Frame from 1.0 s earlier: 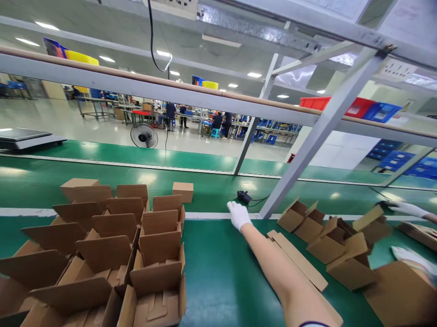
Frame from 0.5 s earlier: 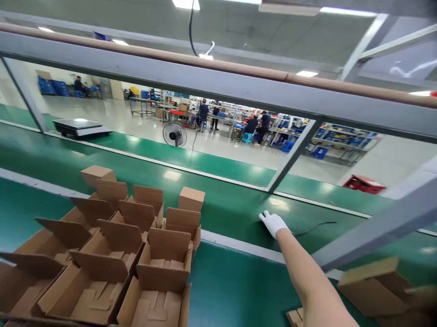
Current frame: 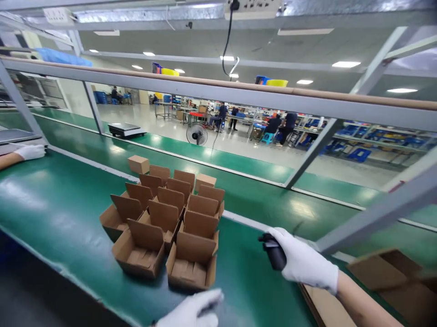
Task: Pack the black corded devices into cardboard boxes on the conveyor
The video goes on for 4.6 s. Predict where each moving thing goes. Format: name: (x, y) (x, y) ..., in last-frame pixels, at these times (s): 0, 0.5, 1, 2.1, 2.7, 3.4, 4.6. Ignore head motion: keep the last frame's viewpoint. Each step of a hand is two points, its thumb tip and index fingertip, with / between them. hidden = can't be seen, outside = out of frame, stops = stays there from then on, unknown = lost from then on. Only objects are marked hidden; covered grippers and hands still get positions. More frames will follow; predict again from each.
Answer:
black corded device: (274, 253) outside outside (175, 305) (181, 289) (186, 318) (182, 301)
small cardboard box: (192, 263) (192, 263) (192, 263) (213, 263) (213, 276) (198, 296) (195, 278)
left hand: (217, 321)/(220, 291) outside/(238, 298) outside/(222, 285) (175, 321)/(182, 322) (174, 324)/(183, 313) (182, 291)/(191, 275) (178, 310)/(177, 287)
right hand: (285, 265)/(264, 234) (222, 320)/(219, 287) (235, 301)/(225, 284) (173, 305)/(185, 274) (181, 293)/(187, 293) (282, 290)/(265, 295) (196, 289)/(196, 292)

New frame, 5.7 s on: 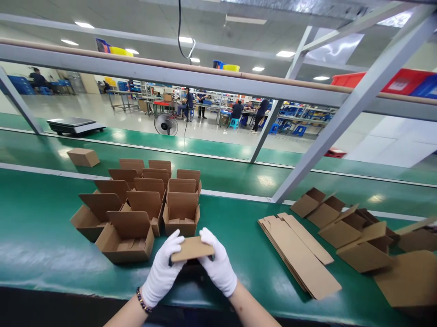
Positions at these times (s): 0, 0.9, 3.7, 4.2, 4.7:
small cardboard box: (191, 253) (193, 251) (178, 165) stops
small cardboard box: hidden hidden (198, 271) (195, 273) (191, 278)
left hand: (183, 261)/(179, 247) (183, 259)/(190, 244) (186, 260)/(175, 267) (181, 269)/(172, 270) (175, 265)/(180, 276)
right hand: (198, 258)/(202, 235) (197, 268)/(194, 252) unknown

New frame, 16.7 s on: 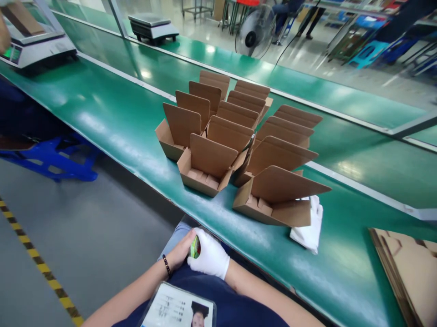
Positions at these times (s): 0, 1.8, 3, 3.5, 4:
small round green tin: (195, 246) (197, 241) (198, 243) (195, 242) (196, 237)
left hand: (195, 231)/(202, 233) (198, 249)/(202, 242) (196, 235)/(197, 228) (192, 229)/(195, 236) (200, 232)/(199, 237)
right hand: (192, 256)/(190, 238) (197, 245)/(195, 232) unknown

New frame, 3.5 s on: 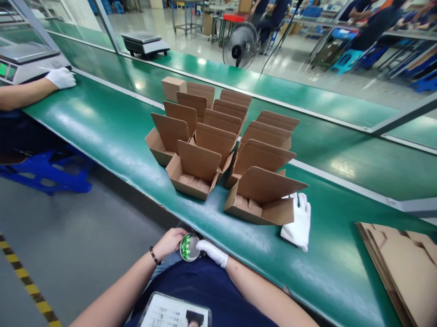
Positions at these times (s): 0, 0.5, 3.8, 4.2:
black corded device: hidden outside (335, 145) (323, 197)

